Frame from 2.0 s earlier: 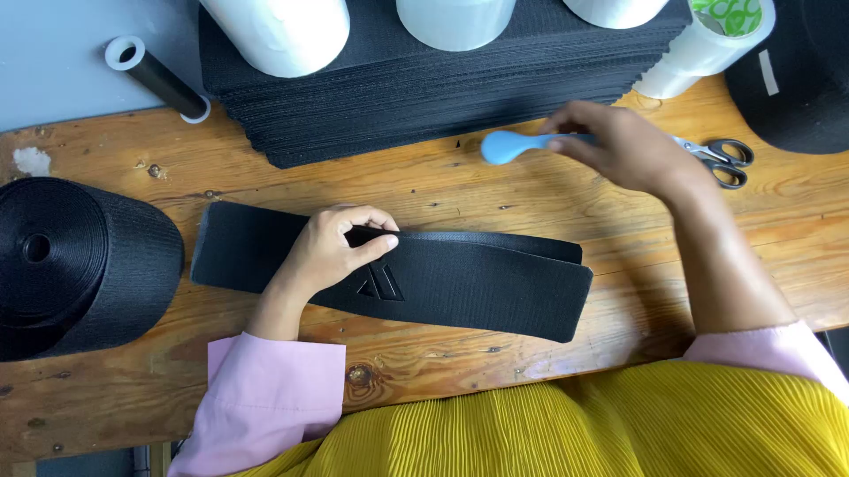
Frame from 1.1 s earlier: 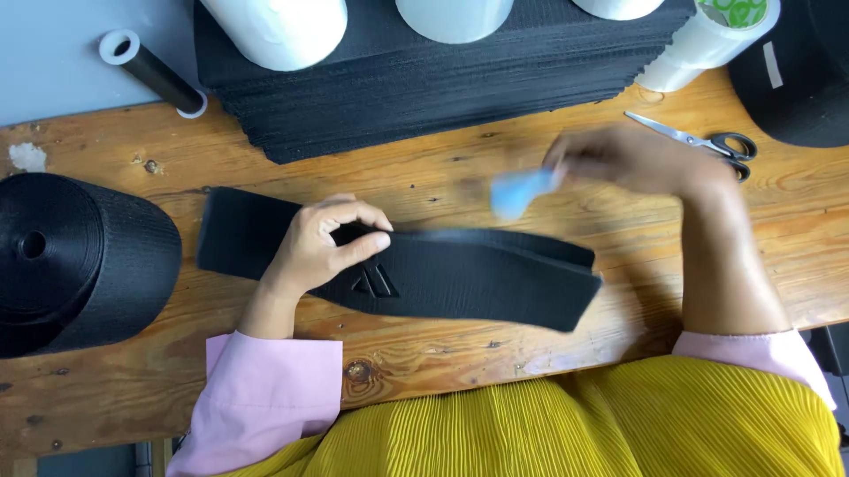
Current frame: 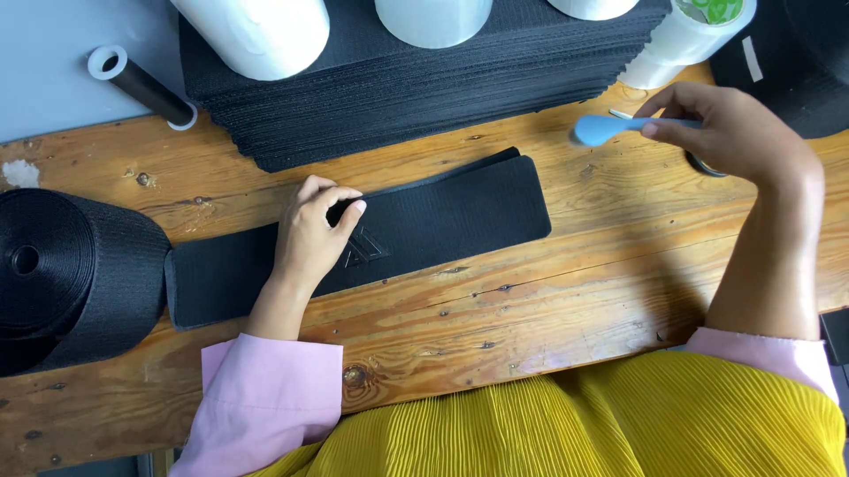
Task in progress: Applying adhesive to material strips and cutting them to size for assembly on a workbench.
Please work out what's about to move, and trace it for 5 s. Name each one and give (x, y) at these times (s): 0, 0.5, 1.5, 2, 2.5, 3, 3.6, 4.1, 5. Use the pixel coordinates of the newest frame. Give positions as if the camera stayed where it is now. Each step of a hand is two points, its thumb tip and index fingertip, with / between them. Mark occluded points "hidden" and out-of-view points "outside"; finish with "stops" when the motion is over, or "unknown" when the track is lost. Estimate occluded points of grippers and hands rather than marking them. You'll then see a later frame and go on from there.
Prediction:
black fabric strips with logo: (365, 238) (368, 236) (365, 223) (375, 238) (243, 195) (187, 234) (318, 248) (365, 252) (368, 251)
light blue brush: (631, 125) (642, 104) (608, 167) (565, 148) (479, 156) (423, 223) (474, 223) (589, 126) (572, 185)
left hand: (358, 204)/(359, 195) (363, 206)/(364, 193) (395, 239)/(371, 176) (369, 218)/(361, 200) (307, 206)/(306, 193) (313, 213)/(313, 196) (344, 204)/(345, 182) (384, 225)/(380, 211) (386, 226)/(382, 212)
right hand: (644, 130)/(641, 128) (663, 113)/(663, 99) (627, 173)/(616, 166) (588, 151)/(567, 143) (501, 167)/(486, 146) (450, 209)/(431, 218) (511, 198)/(477, 209) (609, 120)/(604, 116) (594, 182)/(579, 180)

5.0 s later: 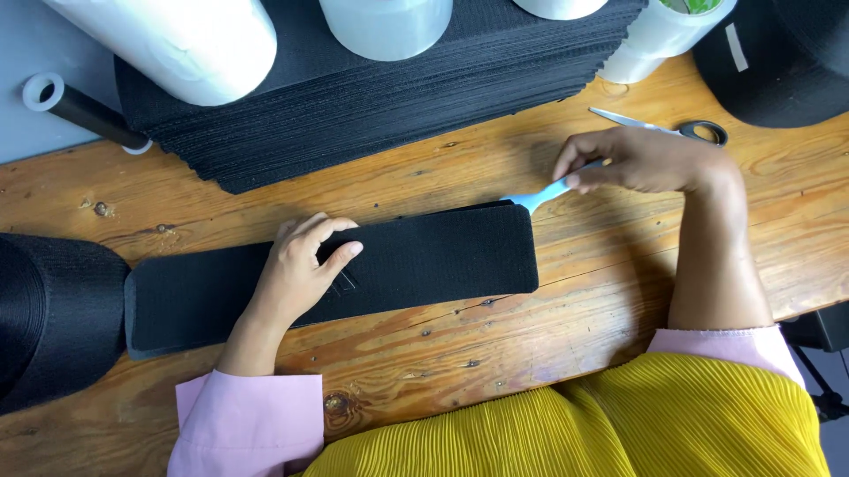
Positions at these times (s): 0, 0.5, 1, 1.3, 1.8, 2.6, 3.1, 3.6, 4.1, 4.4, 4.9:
right hand: (574, 187)/(558, 185) (550, 178)/(536, 169) (539, 150)/(523, 125) (543, 147)/(515, 121) (544, 151)/(546, 125) (542, 152)/(545, 124) (542, 144)/(535, 121) (587, 137)/(603, 134) (585, 132)/(575, 97) (599, 132)/(580, 110) (587, 137)/(583, 101)

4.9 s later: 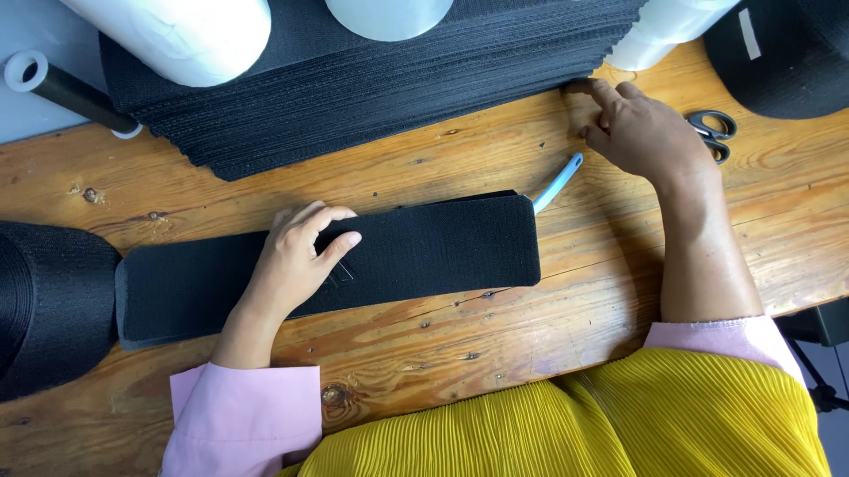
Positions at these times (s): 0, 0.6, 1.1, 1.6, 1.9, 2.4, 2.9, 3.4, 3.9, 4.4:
light blue brush: (550, 192) (550, 192) (550, 192) (550, 192) (550, 192) (550, 192) (550, 192) (552, 205) (544, 192) (659, 81)
right hand: (595, 127)/(591, 89) (591, 126)/(583, 90) (607, 130)/(587, 133) (593, 124)/(590, 90) (597, 125)/(589, 85) (597, 124)/(591, 123) (594, 123)/(594, 94) (563, 195)/(543, 164) (582, 179)/(579, 187) (698, 76)/(699, 71)

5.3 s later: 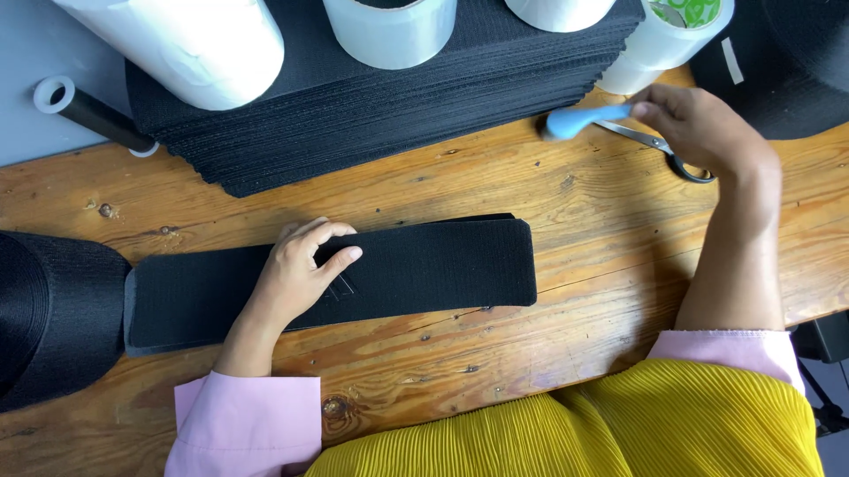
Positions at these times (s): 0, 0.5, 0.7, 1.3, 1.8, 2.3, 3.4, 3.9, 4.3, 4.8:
black fabric strips with logo: (337, 278) (337, 278) (337, 278) (337, 278) (340, 265) (339, 260) (338, 264) (347, 255) stops
light blue brush: (604, 114) (608, 113) (629, 114) (589, 126) (580, 220) (539, 229) (537, 135) (531, 135) (542, 132) (542, 137)
left hand: (357, 251)/(351, 237) (358, 251)/(353, 237) (357, 251)/(354, 237) (359, 251)/(353, 237) (343, 240)/(338, 224) (335, 232)/(327, 218) (374, 310)/(379, 223) (376, 300)/(363, 208) (365, 303)/(362, 218) (366, 299)/(369, 224)
right hand: (636, 110)/(637, 126) (640, 113)/(640, 123) (660, 111)/(665, 126) (617, 125)/(613, 134) (593, 198)/(595, 208) (552, 212)/(530, 212) (561, 133)/(563, 128) (538, 147)/(539, 128) (555, 144)/(563, 125) (555, 150)/(556, 133)

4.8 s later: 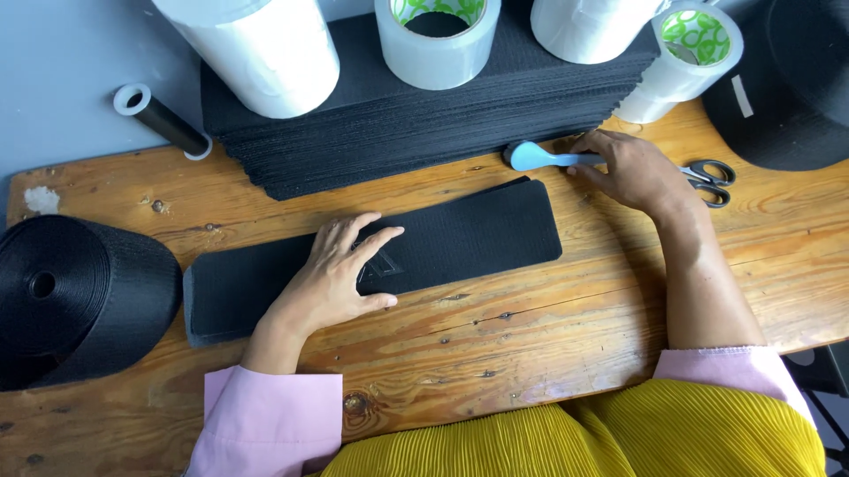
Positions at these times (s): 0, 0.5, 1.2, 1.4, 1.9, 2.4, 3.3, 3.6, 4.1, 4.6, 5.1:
black fabric strips with logo: (375, 258) (375, 258) (393, 262) (408, 261) (424, 261) stops
light blue brush: (561, 160) (575, 147) (573, 133) (562, 144) (461, 213) (409, 234) (430, 264) (615, 179) (622, 152) (624, 144) (656, 150)
left hand: (392, 301)/(400, 230) (392, 302)/(403, 238) (408, 308)/(412, 244) (425, 306)/(427, 244) (450, 304)/(424, 211) (392, 240)/(403, 220) (431, 264)/(426, 248) (432, 268)/(430, 227) (419, 277)/(420, 231) stops
right hand: (575, 171)/(575, 156) (587, 159)/(589, 144) (585, 146)/(591, 135) (574, 155)/(580, 140) (485, 227)/(489, 212) (441, 278)/(446, 252) (443, 291)/(429, 243) (594, 176)/(594, 151) (626, 159)/(613, 142) (620, 150)/(619, 142) (658, 151)/(659, 149)

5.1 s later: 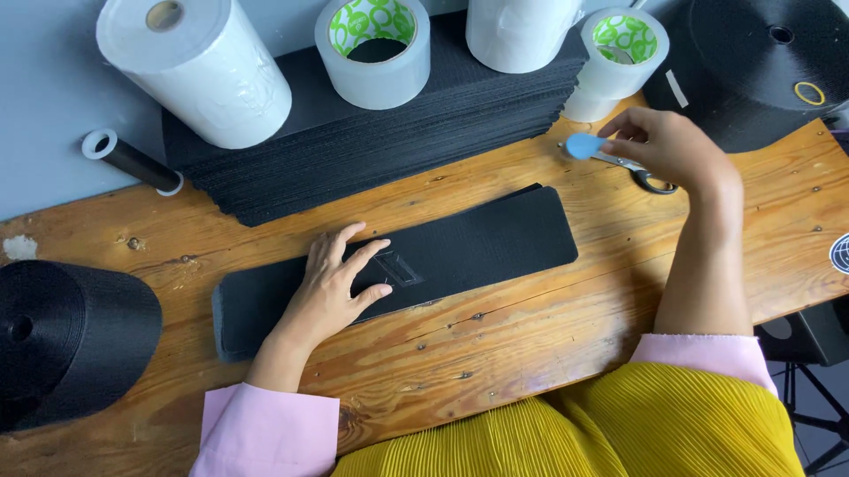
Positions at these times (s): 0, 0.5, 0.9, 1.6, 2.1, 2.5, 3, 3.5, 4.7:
black fabric strips with logo: (397, 270) (397, 270) (397, 270) (404, 250) (410, 248) (390, 260) (390, 261) (387, 265) (367, 282)
light blue brush: (601, 146) (587, 128) (596, 126) stops
left hand: (389, 288)/(385, 243) (383, 283)/(381, 243) (388, 302)/(377, 239) (367, 281)/(350, 223) (277, 260)/(250, 228) (378, 297)/(365, 237) (377, 303)/(366, 237) (375, 305)/(364, 238) (415, 311)/(416, 236)
right hand: (601, 147)/(603, 144) (593, 127)/(589, 119) (579, 136)/(577, 118) (555, 185)/(569, 194) (559, 188)/(570, 193) (535, 198)/(568, 200) (536, 199)/(557, 209) (537, 198)/(547, 211) (528, 206)/(531, 218)

